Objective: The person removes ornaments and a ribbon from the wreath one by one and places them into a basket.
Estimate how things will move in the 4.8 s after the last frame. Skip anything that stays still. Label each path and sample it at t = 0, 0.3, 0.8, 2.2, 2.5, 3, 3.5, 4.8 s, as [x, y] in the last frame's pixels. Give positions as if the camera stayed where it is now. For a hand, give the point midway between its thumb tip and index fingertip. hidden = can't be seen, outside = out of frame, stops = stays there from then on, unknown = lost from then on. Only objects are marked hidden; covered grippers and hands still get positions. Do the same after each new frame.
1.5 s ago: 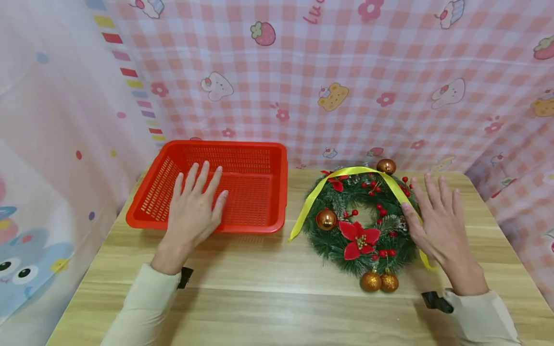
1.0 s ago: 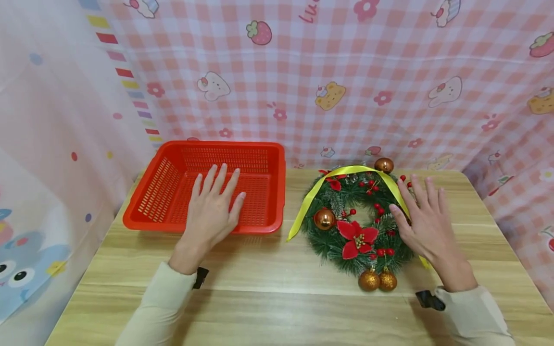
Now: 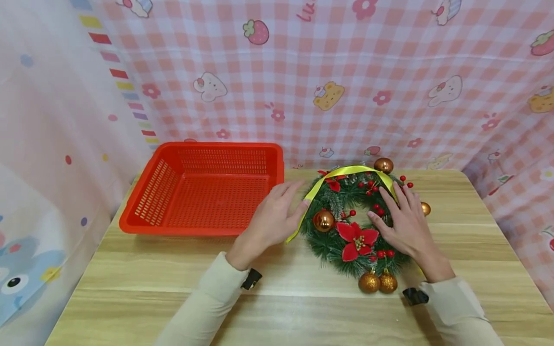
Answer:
shiny copper ball ornament: [324, 221] [324, 221] [324, 218] [342, 208] [346, 207] [351, 203] [348, 198] [276, 184]
left hand: [305, 190] [321, 199] [324, 206] [341, 198] [345, 198] [350, 194] [348, 190] [277, 177]

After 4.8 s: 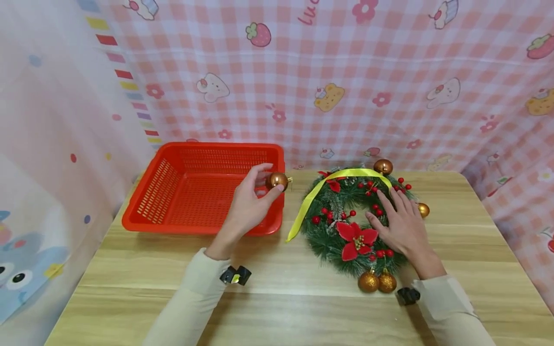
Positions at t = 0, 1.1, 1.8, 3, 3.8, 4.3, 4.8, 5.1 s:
shiny copper ball ornament: [277, 183] [244, 183] [259, 200] stops
glittery gold ball ornament: [387, 283] [387, 283] [387, 283] [387, 283] [370, 283] [370, 284] [365, 282] [352, 277]
glittery gold ball ornament: [368, 283] [368, 283] [368, 283] [368, 283] [351, 280] [351, 280] [347, 277] [334, 270]
left hand: [278, 176] [245, 178] [251, 178] [288, 195] stops
right hand: [367, 202] [367, 201] [367, 201] [369, 201] [372, 205] [368, 214] [366, 211] [365, 210]

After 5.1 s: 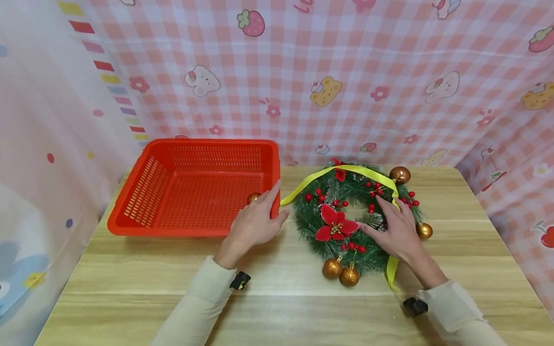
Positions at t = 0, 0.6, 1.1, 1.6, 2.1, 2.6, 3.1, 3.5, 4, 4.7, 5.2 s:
glittery gold ball ornament: [349, 276] [327, 265] [329, 266] [329, 266] [325, 262] [325, 262] [325, 262] [326, 260] stops
glittery gold ball ornament: [332, 269] [313, 255] [314, 256] [314, 256] [311, 249] stops
left hand: [284, 193] [284, 193] [285, 193] [285, 193] [284, 193] [291, 197] [320, 237] [328, 250] [330, 253] [330, 253] [330, 249]
right hand: [363, 208] [358, 206] [354, 221] stops

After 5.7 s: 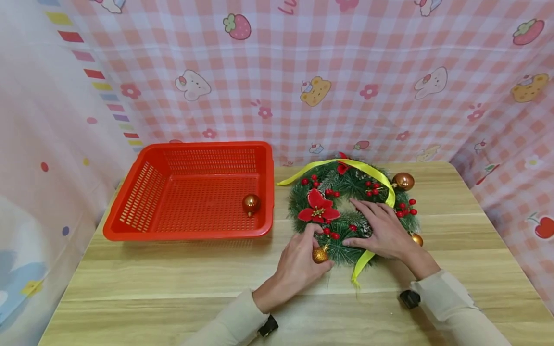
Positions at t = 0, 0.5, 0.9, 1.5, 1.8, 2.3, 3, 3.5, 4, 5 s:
glittery gold ball ornament: [319, 255] [320, 249] [318, 244] [315, 247] [316, 247] [322, 246] [318, 236] [291, 213] [257, 200] [224, 192]
left hand: [326, 244] [323, 240] [324, 230] [318, 235] [320, 237] [323, 239] [318, 228] [294, 206] [262, 193] [231, 186]

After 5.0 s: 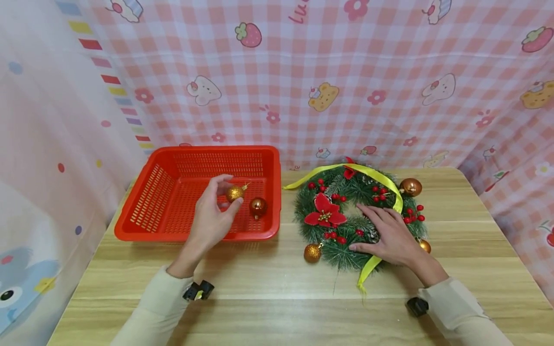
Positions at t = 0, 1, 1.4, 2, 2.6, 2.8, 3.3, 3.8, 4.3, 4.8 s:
glittery gold ball ornament: [235, 194] [259, 222] stops
left hand: [239, 189] [239, 191] [254, 198] [282, 210] [316, 240] [319, 243] [315, 243] [313, 243] [314, 243] [318, 243]

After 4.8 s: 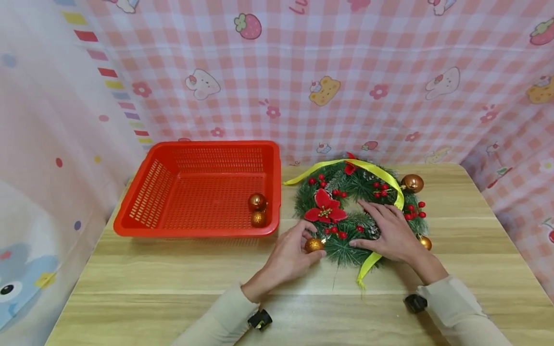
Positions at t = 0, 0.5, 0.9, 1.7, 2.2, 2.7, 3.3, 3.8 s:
glittery gold ball ornament: [314, 246] [315, 241] [314, 237] [316, 233] [312, 236] [314, 231] [322, 225] [319, 222]
left hand: [318, 240] [319, 234] [317, 232] [318, 230] [316, 236] [321, 231] [327, 222] [324, 220]

